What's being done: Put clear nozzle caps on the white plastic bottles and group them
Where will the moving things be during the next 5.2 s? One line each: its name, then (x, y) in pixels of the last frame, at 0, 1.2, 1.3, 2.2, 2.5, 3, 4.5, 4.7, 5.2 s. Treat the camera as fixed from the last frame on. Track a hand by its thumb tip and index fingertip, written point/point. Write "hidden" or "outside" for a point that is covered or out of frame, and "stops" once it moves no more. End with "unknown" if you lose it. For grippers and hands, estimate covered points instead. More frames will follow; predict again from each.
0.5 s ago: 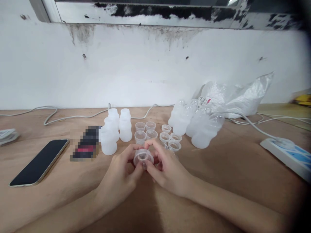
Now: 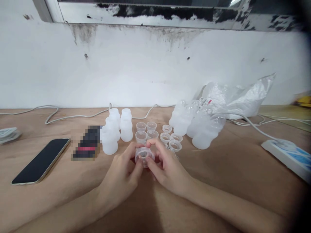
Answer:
clear nozzle cap with screw collar: (145, 157) (145, 161) (145, 161) (145, 157) (144, 152) (160, 130) (153, 140) (153, 142) (152, 143)
white plastic bottle: (110, 141) (110, 141) (110, 141) (110, 141) (110, 141) (110, 139) (136, 155) stops
left hand: (145, 157)/(150, 150) (140, 164)/(147, 158) (140, 163)/(146, 159) (144, 160)/(146, 148) (146, 160)/(140, 137) (119, 139)/(103, 123) (141, 164)/(139, 148) (142, 163)/(141, 148) (142, 161)/(143, 147)
right hand: (147, 160)/(146, 153) (147, 163)/(142, 158) (147, 163)/(142, 157) (145, 159)/(142, 152) (151, 150)/(141, 141) (167, 127)/(164, 122) (155, 145)/(154, 135) (153, 148)/(152, 137) (152, 151)/(148, 135)

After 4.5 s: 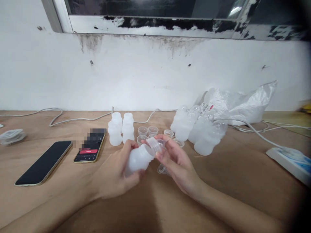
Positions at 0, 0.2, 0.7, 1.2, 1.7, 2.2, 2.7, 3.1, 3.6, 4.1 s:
white plastic bottle: (138, 160) (137, 159) (137, 160) (135, 161) (134, 168) (137, 161) (135, 163) (135, 161) (136, 158) (136, 158)
left hand: (142, 169)/(140, 153) (144, 168)/(142, 153) (144, 166)/(145, 151) (143, 168)/(144, 153) (146, 162)/(147, 156) (146, 168)/(143, 154) (147, 162)/(146, 154) (147, 161)/(147, 151) (147, 163)/(148, 150) (146, 165)/(146, 150)
right hand: (157, 150)/(156, 140) (155, 153)/(154, 143) (153, 156)/(150, 141) (151, 160)/(150, 144) (154, 154)/(150, 139) (150, 155)/(149, 144) (153, 151)/(150, 140) (154, 153)/(151, 138) (152, 154)/(151, 140) (152, 148)/(153, 148)

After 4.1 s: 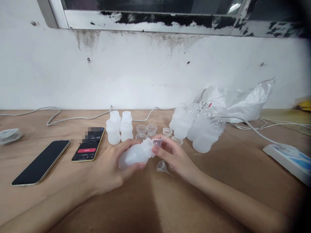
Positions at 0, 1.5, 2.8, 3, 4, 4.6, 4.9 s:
clear nozzle cap with screw collar: (153, 146) (154, 152) (156, 151) (155, 151) (161, 147) stops
white plastic bottle: (135, 156) (136, 161) (134, 165) (136, 160) (138, 156) stops
left hand: (144, 163)/(145, 148) (143, 170)/(145, 146) (147, 168)/(142, 151) (143, 170)/(140, 152) (141, 165)/(137, 150) (143, 159)/(147, 159) (146, 163)/(146, 152)
right hand: (150, 146)/(151, 146) (153, 155)/(152, 151) (151, 165)/(147, 149) (147, 163)/(151, 153) (153, 151)/(157, 149) (155, 152)/(152, 141) (156, 152)/(154, 141)

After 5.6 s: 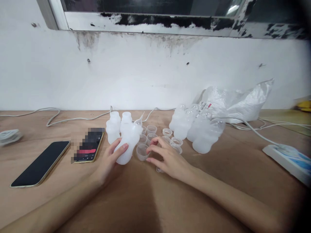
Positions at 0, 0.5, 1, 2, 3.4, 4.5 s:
clear nozzle cap with screw collar: (137, 127) (141, 134) (142, 148) (146, 154) hidden hidden
white plastic bottle: (128, 145) (130, 151) (121, 157) (123, 161) (204, 121) (187, 138)
clear dome cover: (142, 152) (155, 144) (168, 146) (155, 154) (226, 106) (196, 123)
left hand: (128, 143)/(131, 142) (130, 149)/(134, 147) (122, 162)/(120, 151) (125, 166)/(122, 155) (127, 166)/(129, 150) (128, 167)/(129, 152)
right hand: (149, 158)/(147, 155) (156, 148)/(159, 146) (165, 154)/(168, 139) (149, 163)/(145, 145) (214, 122)/(210, 104) (191, 131)/(191, 121)

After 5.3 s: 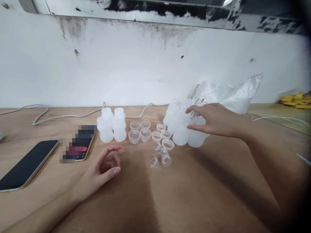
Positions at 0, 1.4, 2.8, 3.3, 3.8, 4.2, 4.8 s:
clear screw collar ring: (168, 144) (168, 143) (133, 127) (133, 129) (133, 130) (136, 134) (135, 130)
clear pointed nozzle: (157, 148) (157, 148) (157, 148) (161, 149) (146, 131) (138, 132) (136, 131)
left hand: (119, 166)/(121, 149) (119, 160)/(118, 162) (137, 132)/(133, 119) (136, 134)/(135, 119) (136, 134)/(135, 120) (141, 139)/(141, 122) (136, 130)/(138, 120)
right hand: (187, 125)/(186, 114) (170, 139)/(165, 141) (163, 149)/(159, 140) (166, 145)/(165, 152) (148, 121)/(147, 124) (142, 127)/(142, 130) (139, 131)/(137, 119)

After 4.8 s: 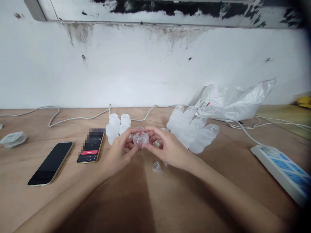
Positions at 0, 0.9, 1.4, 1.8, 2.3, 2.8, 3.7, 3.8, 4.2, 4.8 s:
clear screw collar ring: (141, 139) (142, 142) (141, 143) (140, 146) (139, 145) (140, 139) (140, 141) (140, 141) (140, 142) (141, 145)
left hand: (142, 143)/(143, 133) (142, 140)/(139, 139) (142, 140)/(139, 141) (141, 139)/(137, 143) (141, 139)/(138, 142) (142, 138)/(136, 138) (140, 138)/(139, 140) (140, 138)/(139, 142) (140, 139)/(138, 144) (141, 142)/(136, 146)
right hand: (145, 144)/(143, 132) (145, 140)/(143, 137) (143, 139)/(143, 140) (140, 140)/(141, 142) (141, 139)/(141, 142) (142, 139)/(141, 135) (142, 137)/(138, 134) (141, 138)/(138, 137) (141, 138)/(135, 138) (140, 139)/(135, 141)

